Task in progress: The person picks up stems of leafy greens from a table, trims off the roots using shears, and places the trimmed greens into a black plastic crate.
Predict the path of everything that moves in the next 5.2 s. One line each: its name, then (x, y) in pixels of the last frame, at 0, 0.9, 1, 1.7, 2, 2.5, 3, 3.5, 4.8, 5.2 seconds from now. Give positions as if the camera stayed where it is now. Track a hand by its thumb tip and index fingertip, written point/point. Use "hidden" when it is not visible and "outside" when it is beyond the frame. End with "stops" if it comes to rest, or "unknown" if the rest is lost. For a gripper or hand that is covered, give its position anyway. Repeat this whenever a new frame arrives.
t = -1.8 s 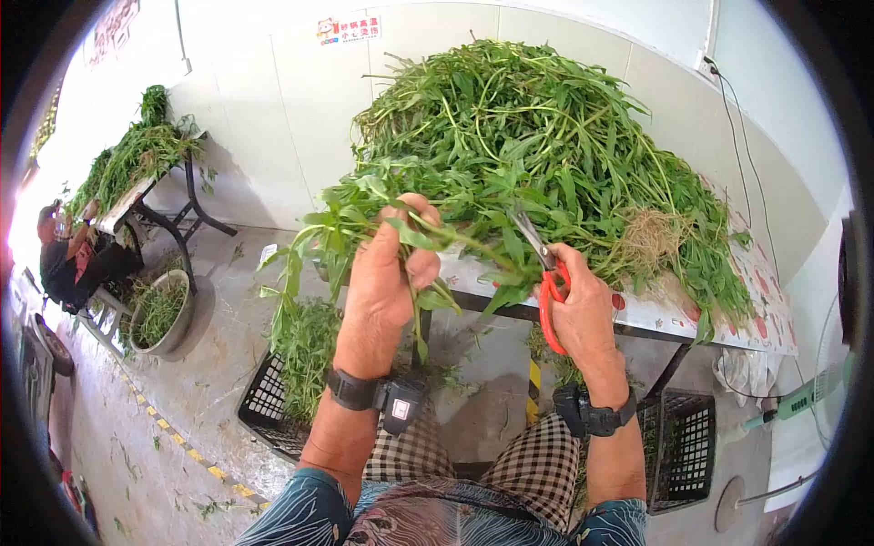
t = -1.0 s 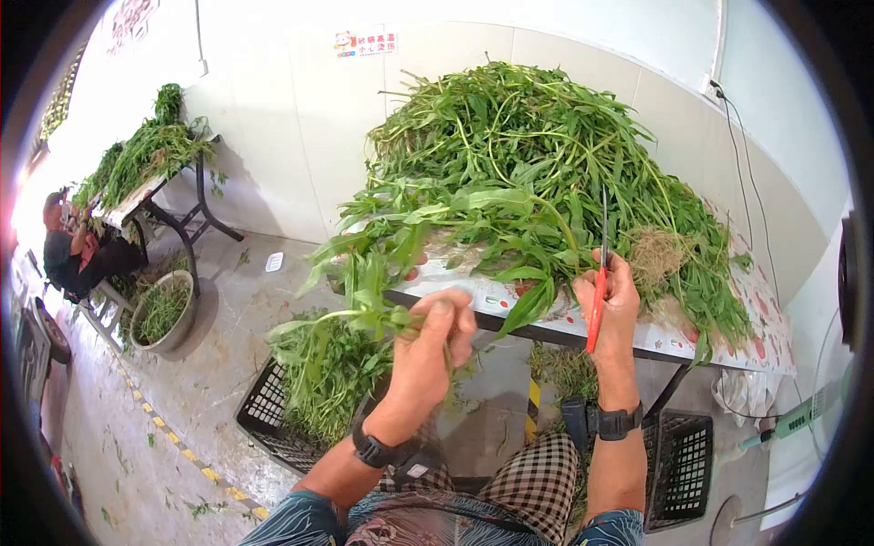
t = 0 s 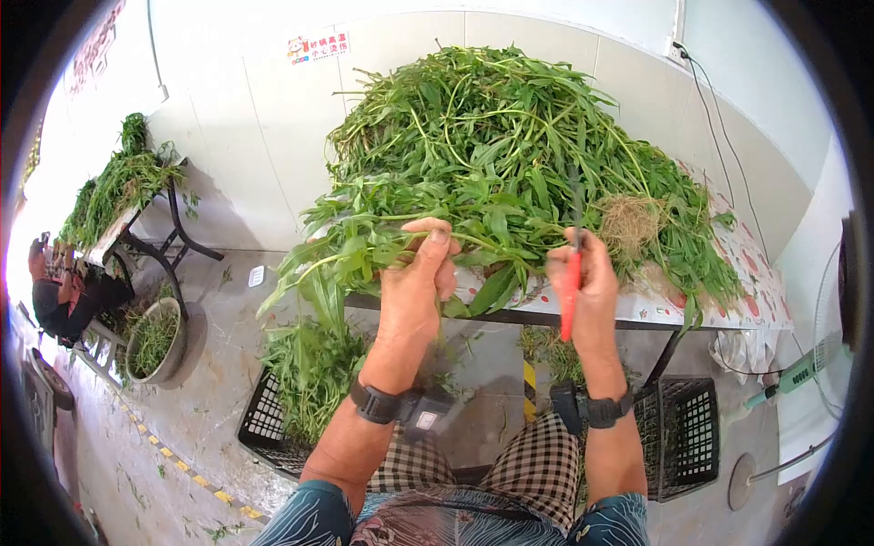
red-handled shears: (574, 259) (531, 327) (528, 323) (533, 328) (609, 327) (659, 299) (631, 272) (636, 275) (668, 316) (615, 334)
bunch of leafy greens: (366, 257) (366, 258) (370, 258) (362, 265) (383, 265) (454, 249) (439, 227) (431, 235) (454, 249) (483, 318)
left hand: (440, 231)/(444, 227) (427, 235)/(431, 229) (427, 238)/(429, 232) (412, 236)/(425, 237) (437, 244)/(448, 242) (544, 239)/(548, 246) (517, 202)/(518, 201) (508, 211)/(510, 208) (536, 234)/(538, 228) (565, 299)/(563, 288)
right hand: (554, 262)/(570, 233) (544, 321)/(504, 323) (538, 319)/(502, 320) (542, 331)/(509, 331) (631, 343)/(587, 321) (683, 288)/(631, 284) (643, 259)/(609, 278) (646, 260)/(617, 283) (657, 313)/(643, 287) (586, 352)/(622, 303)

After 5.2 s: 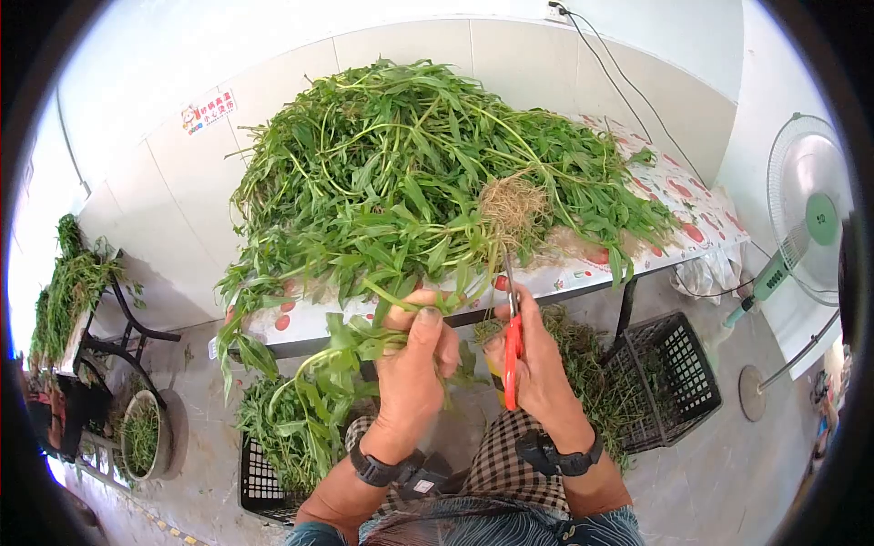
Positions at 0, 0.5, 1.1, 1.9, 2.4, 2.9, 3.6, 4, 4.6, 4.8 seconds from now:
red-handled shears: (513, 321) (531, 307) (574, 297) (427, 222) (481, 185) (500, 222) (493, 237) (507, 222) (384, 325) (363, 307)
bunch of leafy greens: (352, 348) (361, 348) (298, 350) (253, 348) (253, 329) (262, 316) (217, 304) stops
left hand: (428, 307)/(431, 295) (434, 318)/(440, 310) (321, 312)/(342, 302) (274, 308)/(283, 306) (281, 289)/(292, 282) (295, 259)/(309, 252) (265, 258)/(270, 249) (256, 264)/(263, 254) stops
right hand: (486, 348)/(514, 287) (514, 327)/(539, 282) (555, 306)/(557, 282) (441, 226)/(426, 207) (466, 196)/(467, 165) (480, 236)/(483, 205) (479, 249)/(481, 216) (497, 225)/(487, 205) (373, 325)/(371, 325) (341, 308)/(364, 326)

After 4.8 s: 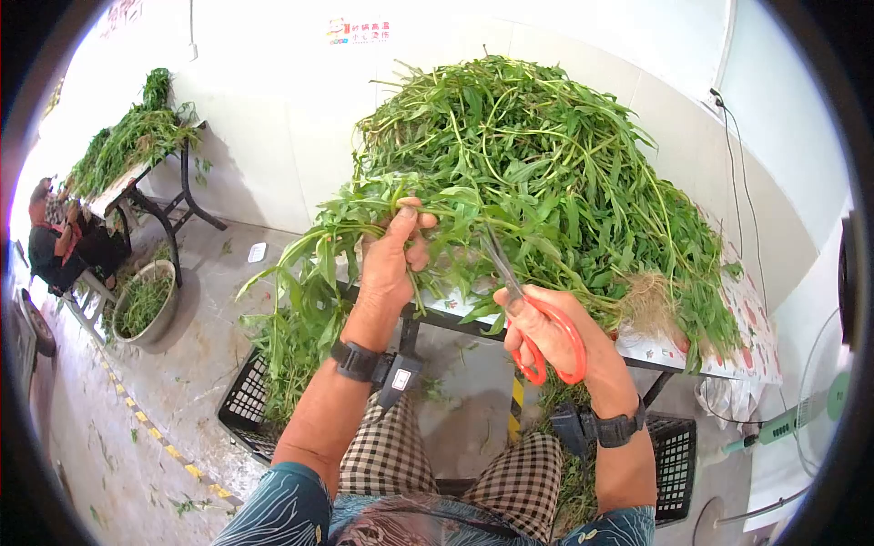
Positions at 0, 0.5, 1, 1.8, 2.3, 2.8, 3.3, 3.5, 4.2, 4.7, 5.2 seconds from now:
red-handled shears: (526, 307) (522, 294) (516, 290) (645, 340) (681, 357) (595, 292) (645, 284) (645, 286) (692, 337) (631, 376) (638, 377)
bunch of leafy greens: (344, 229) (346, 233) (344, 228) (329, 210) (462, 264) (452, 264) (452, 265) (431, 255) (459, 241) stops
left hand: (409, 207)/(415, 203) (406, 205)/(416, 204) (408, 207)/(418, 209) (428, 229)/(438, 232) (530, 258)/(544, 262) (520, 270)/(533, 266) (511, 267)/(523, 259) (487, 244)/(501, 239) (512, 238)/(523, 236) (517, 240)/(525, 238) (518, 243)/(523, 242)
right hand: (512, 300)/(509, 323) (503, 286)/(510, 311) (499, 280)/(518, 311) (661, 338)/(621, 331) (707, 377)/(665, 336) (604, 305)/(605, 281) (626, 289)/(637, 269) (626, 290)/(636, 269) (713, 335)/(675, 310) (643, 377)/(610, 372) (641, 378)/(615, 374)

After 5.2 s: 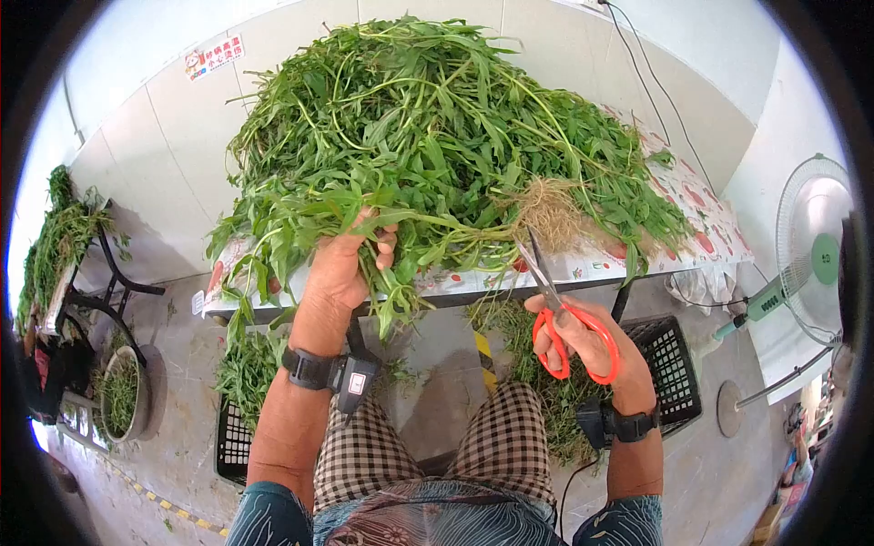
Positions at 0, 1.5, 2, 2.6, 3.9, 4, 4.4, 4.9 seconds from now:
red-handled shears: (557, 308) (559, 280) (561, 275) (566, 237) (463, 379) (454, 397) (453, 398) (427, 398)
bunch of leafy greens: (314, 229) (321, 223) (320, 225) (323, 240) (285, 357) (290, 363) (287, 391) (221, 404)
branched leafy stem: (464, 236) (464, 236) (464, 236) (475, 255) (343, 357) (347, 376) (366, 387) (323, 412)
left hand: (367, 208)/(378, 205) (369, 209)/(380, 209) (368, 213)/(380, 209) (369, 233)/(373, 202) (334, 358)/(355, 338) (341, 359)/(357, 338) (337, 383)/(357, 361) (283, 416)/(287, 379)
right hand: (556, 311)/(533, 311) (554, 282)/(544, 297) (541, 281)/(541, 280) (540, 244)/(544, 222) (433, 389)/(445, 359) (423, 407)/(433, 379) (429, 412)/(433, 387) (402, 415)/(399, 386)

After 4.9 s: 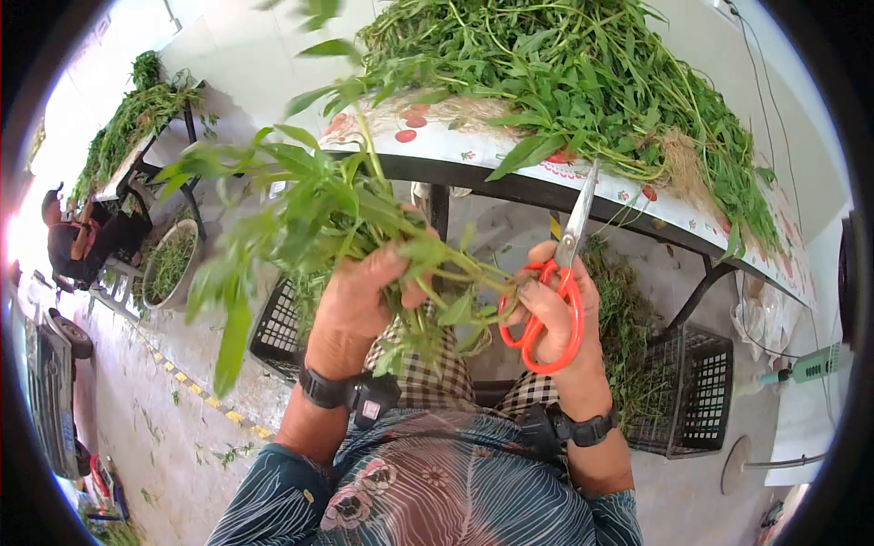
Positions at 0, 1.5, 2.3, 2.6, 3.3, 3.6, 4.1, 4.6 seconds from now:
red-handled shears: (560, 273) (548, 355) (583, 288) (591, 288) (555, 309) (570, 310) (551, 294) (564, 294)
bunch of leafy greens: (321, 218) (380, 203) (396, 228) (420, 232) (405, 239) (368, 244) (411, 265) (426, 270)
branched leafy stem: (444, 257) (459, 247) (490, 264) (497, 258) (472, 273) (471, 235) (496, 249) (506, 257)
left hand: (399, 243)/(410, 214) (432, 219)/(444, 221) (458, 237)/(474, 239) (475, 246)/(485, 248) (474, 267)/(478, 245) (409, 216)/(409, 207) (447, 243)/(453, 234) (465, 255)/(467, 248)
right hand: (531, 283)/(531, 255) (530, 380)/(523, 343) (551, 300)/(567, 268) (552, 292)/(572, 264) (528, 320)/(541, 290) (553, 322)/(565, 278) (525, 308)/(546, 262) (544, 300)/(555, 269)

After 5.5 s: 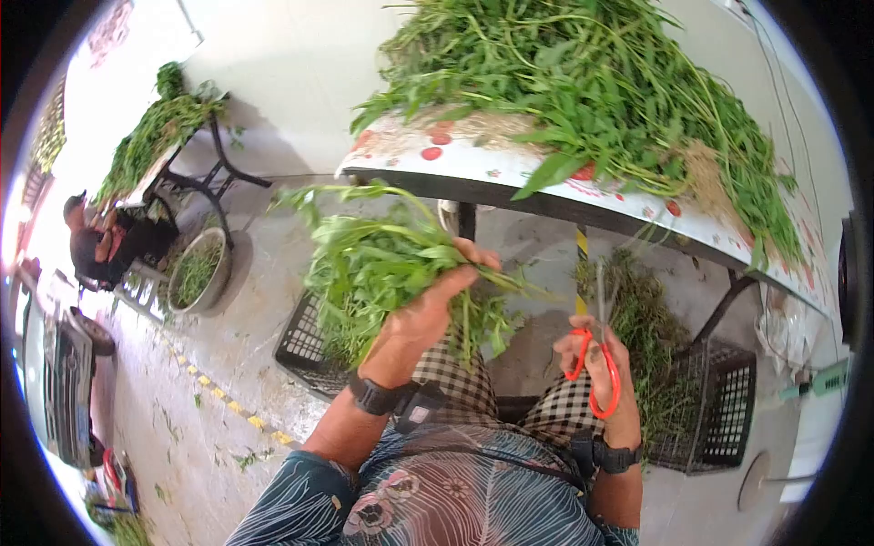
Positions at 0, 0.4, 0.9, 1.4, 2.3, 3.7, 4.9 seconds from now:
red-handled shears: (598, 341) (582, 348) (645, 328) (748, 238) (747, 244) (779, 270) (754, 252)
bunch of leafy greens: (396, 262) (387, 261) (316, 298) (287, 333) (318, 262) (326, 261) (329, 256)
left hand: (477, 278)/(477, 257) (470, 274)/(478, 280) (332, 319)/(335, 324) (316, 351)/(316, 351) (328, 283)/(322, 279) (344, 287)/(327, 282) (383, 304)/(385, 290)
right hand: (597, 343)/(576, 321) (567, 350)/(565, 331) (656, 307)/(636, 291) (773, 228)/(762, 205) (755, 206)/(744, 203) (775, 224)/(774, 218) (766, 230)/(764, 218)

